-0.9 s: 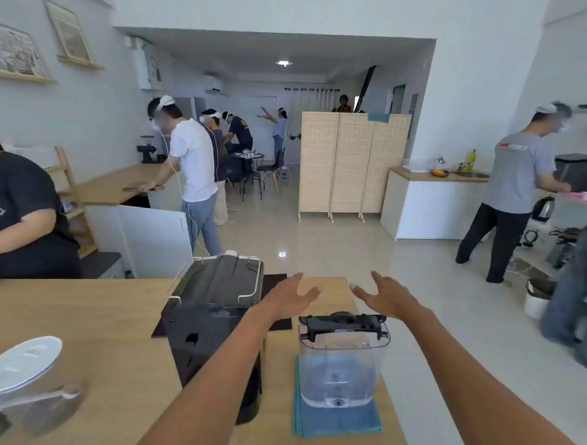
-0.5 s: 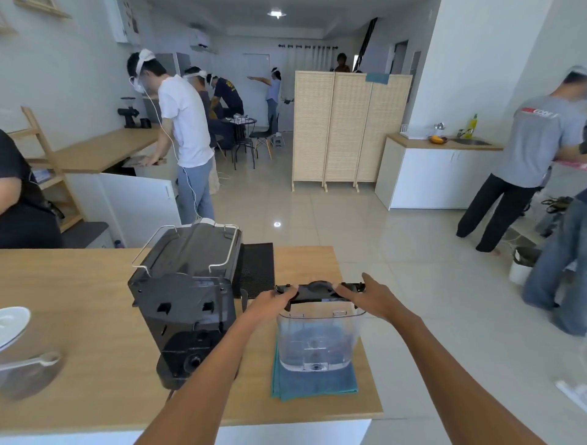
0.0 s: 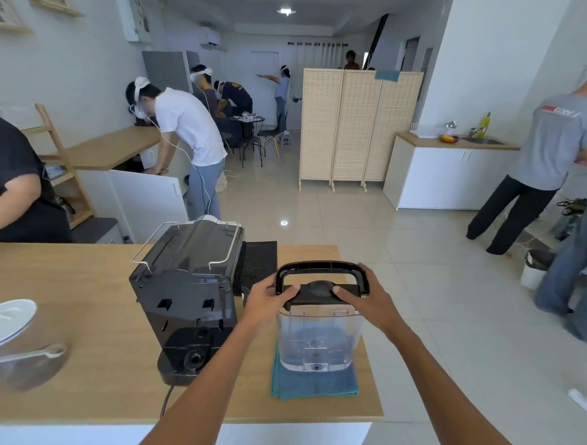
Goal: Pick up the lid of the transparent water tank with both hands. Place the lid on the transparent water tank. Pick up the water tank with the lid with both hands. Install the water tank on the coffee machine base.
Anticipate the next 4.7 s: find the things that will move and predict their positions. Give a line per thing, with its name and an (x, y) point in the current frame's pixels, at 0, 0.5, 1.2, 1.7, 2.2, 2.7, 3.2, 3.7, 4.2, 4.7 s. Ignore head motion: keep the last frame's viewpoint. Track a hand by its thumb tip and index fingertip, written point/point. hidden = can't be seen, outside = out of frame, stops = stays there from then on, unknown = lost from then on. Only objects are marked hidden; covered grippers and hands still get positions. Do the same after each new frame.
black water tank lid: (321, 284) (321, 284) (323, 287) (325, 297) (322, 297) (316, 298) (245, 291) (164, 292) (150, 287) (153, 289)
transparent water tank: (318, 338) (318, 338) (318, 338) (318, 338) (318, 340) (313, 341) (252, 339) (185, 340) (172, 334) (174, 336)
left hand: (298, 287)/(294, 278) (295, 274)/(286, 262) (287, 275)/(281, 257) (293, 302)/(278, 269) (311, 322)/(274, 274) (305, 326)/(274, 269) (231, 323)/(186, 267) (155, 319)/(120, 269) (144, 313)/(116, 267) (146, 313)/(119, 270)
right hand: (335, 288)/(352, 265) (349, 270)/(361, 259) (354, 275)/(364, 258) (346, 313)/(361, 277) (339, 328)/(358, 283) (335, 334)/(354, 285) (273, 330)/(298, 270) (195, 329)/(232, 270) (177, 319)/(215, 266) (179, 322)/(220, 274)

